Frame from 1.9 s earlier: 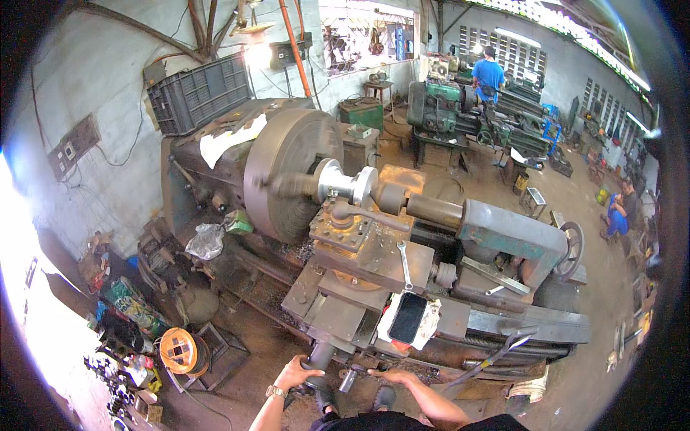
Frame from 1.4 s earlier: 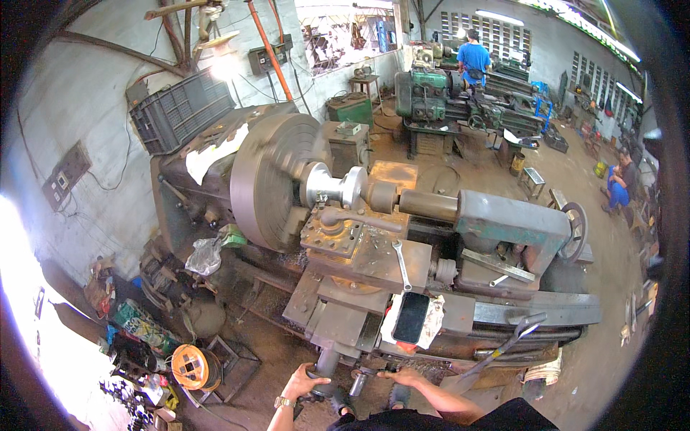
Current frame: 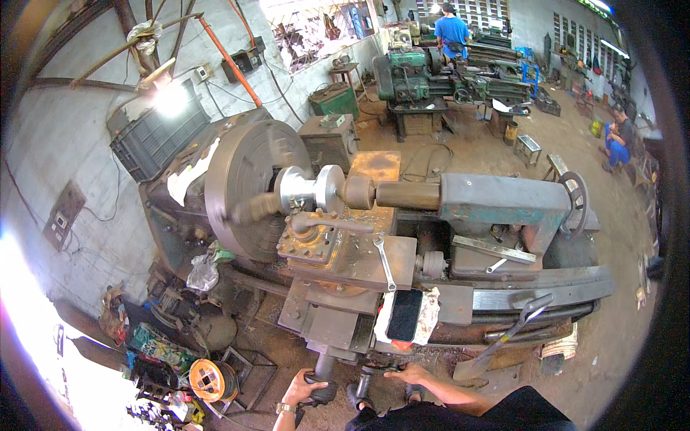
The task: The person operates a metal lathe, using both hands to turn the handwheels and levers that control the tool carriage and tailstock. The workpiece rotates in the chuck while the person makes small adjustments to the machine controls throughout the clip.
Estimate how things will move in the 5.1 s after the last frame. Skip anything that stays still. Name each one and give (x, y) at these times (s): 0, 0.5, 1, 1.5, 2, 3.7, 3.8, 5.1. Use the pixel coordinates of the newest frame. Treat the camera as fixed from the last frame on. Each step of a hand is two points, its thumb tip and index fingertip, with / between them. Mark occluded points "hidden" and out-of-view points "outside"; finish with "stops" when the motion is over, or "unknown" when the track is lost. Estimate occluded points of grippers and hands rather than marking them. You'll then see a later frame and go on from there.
cross-slide handwheel with crank: (318, 388) (330, 382) (330, 382) (330, 382) hidden (343, 407) (344, 405) (342, 395)
carriage handwheel with steel handle: (377, 370) (394, 363) (393, 366) (392, 370) hidden (400, 387) (400, 386) (400, 382)
left hand: (328, 386)/(311, 372) (314, 364)/(307, 342) (315, 288)/(308, 270) (320, 277)/(313, 270) (461, 332)/(457, 324) (350, 412)/(329, 397) (351, 411)/(329, 398) (354, 402)/(327, 393)
right hand: (386, 376)/(398, 374) (399, 364)/(408, 361) (407, 358)/(417, 350) (398, 370)/(407, 366) (409, 367)/(414, 367) (401, 391)/(414, 383) (399, 391)/(413, 383) (405, 384)/(415, 375)

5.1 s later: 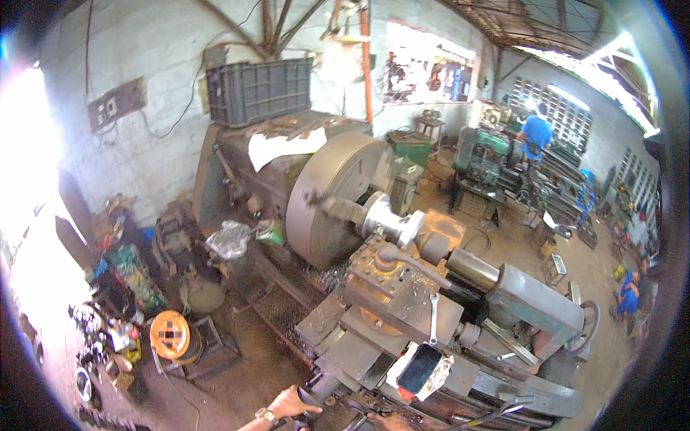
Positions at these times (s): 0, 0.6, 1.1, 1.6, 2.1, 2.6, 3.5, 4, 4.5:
carriage handwheel with steel handle: (364, 413) (365, 411) (365, 411) (367, 408) (365, 407) (364, 409) (360, 398) (363, 400) (365, 404)
left hand: (321, 411)/(295, 393) (321, 409)/(294, 390) (319, 407)/(293, 391) (321, 403)/(300, 387) (319, 406)/(299, 383) (316, 402)/(298, 367) (316, 400)/(290, 366) stops
right hand: (370, 416)/(380, 412) (369, 414)/(379, 417) (369, 415)/(376, 411) (370, 415)/(379, 410) (360, 405)/(387, 405) (359, 419)/(392, 398) (351, 396)/(370, 402) (358, 400)/(368, 404) (356, 402)/(366, 408)

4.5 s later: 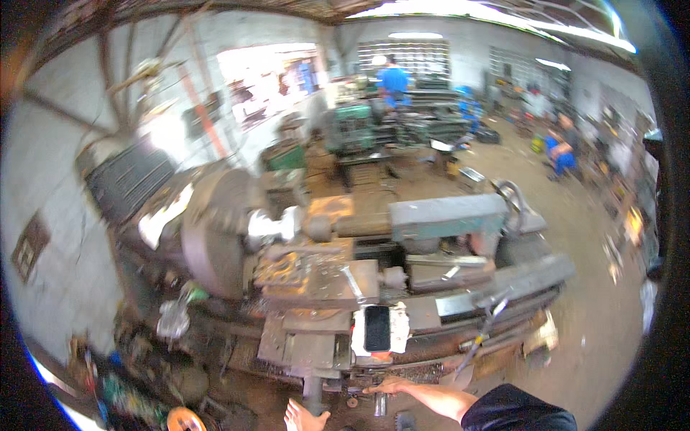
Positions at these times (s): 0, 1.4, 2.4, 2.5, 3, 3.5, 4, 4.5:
cross-slide handwheel with crank: (310, 415) (317, 404) (309, 405) (307, 406) (306, 386) (311, 387) (311, 389) (315, 398)
left hand: (330, 413)/(290, 401) (333, 404)/(303, 394) (330, 409)/(303, 398) (329, 406)/(301, 395) (336, 396)/(308, 383) (337, 396)/(308, 382) (336, 397)/(306, 382) (334, 401)/(304, 390)
right hand: (364, 393)/(381, 392) (351, 389)/(370, 378) (352, 390)/(371, 383) (354, 389)/(374, 381) (364, 367)/(370, 367) (368, 371)/(374, 369) (374, 373)/(381, 371) (372, 384)/(390, 382)

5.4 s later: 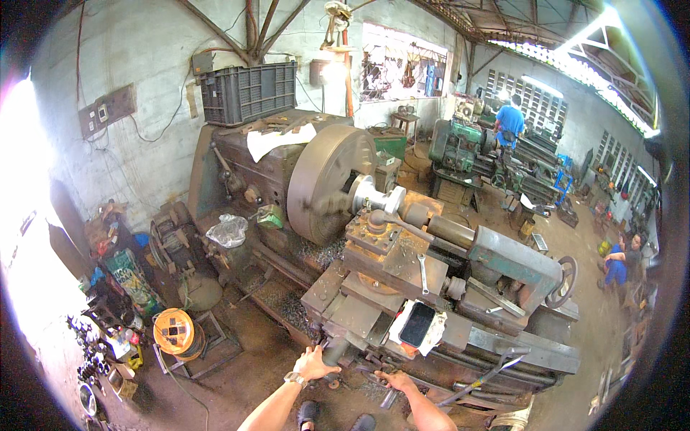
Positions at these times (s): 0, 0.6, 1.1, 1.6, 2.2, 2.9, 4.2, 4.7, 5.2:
cross-slide handwheel with crank: (327, 362) (326, 363) (325, 363) (328, 349) (326, 347) (332, 357) (323, 366) stops

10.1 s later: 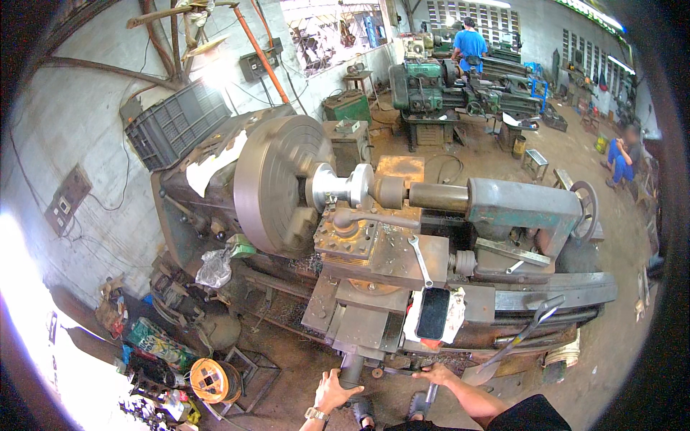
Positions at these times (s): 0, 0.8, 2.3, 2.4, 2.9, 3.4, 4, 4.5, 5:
carriage handwheel with steel handle: (420, 374) (418, 375) (407, 371) stops
right hand: (413, 377)/(420, 371) (414, 378)/(421, 371) (411, 376)/(413, 370) (411, 374)/(411, 370) (404, 375)/(414, 372) (406, 375)/(412, 378) (406, 374)/(412, 375) (406, 375)/(413, 372) (398, 375)/(416, 376)

